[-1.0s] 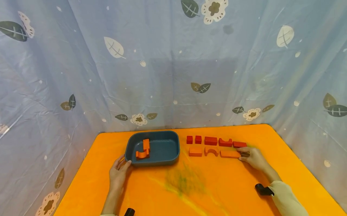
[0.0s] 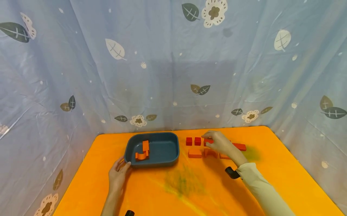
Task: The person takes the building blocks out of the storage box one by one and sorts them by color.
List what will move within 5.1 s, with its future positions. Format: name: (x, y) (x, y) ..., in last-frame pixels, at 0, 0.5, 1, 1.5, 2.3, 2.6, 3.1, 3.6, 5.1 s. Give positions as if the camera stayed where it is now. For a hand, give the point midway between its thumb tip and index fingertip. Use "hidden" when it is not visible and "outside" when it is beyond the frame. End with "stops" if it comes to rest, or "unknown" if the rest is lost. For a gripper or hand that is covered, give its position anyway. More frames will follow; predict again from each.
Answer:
orange notched arch block: (142, 156) (142, 156) (142, 156) (142, 156) (166, 146) (198, 144) (245, 149) (247, 156) (248, 157)
right hand: (204, 142) (163, 150) (147, 156) (147, 156) (171, 144) (204, 143) (251, 149) (253, 155) (155, 146)

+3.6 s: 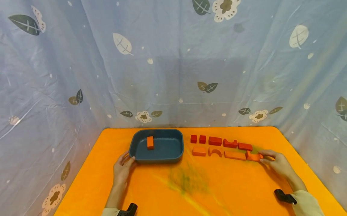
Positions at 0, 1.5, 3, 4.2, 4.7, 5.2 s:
orange rectangular block: (150, 142) (150, 142) (178, 137) (276, 160) stops
left hand: (132, 155) (132, 155) (132, 156) (132, 155) (131, 155) (134, 167)
right hand: (260, 157) (159, 143) (183, 137) (283, 161) (282, 160) unknown

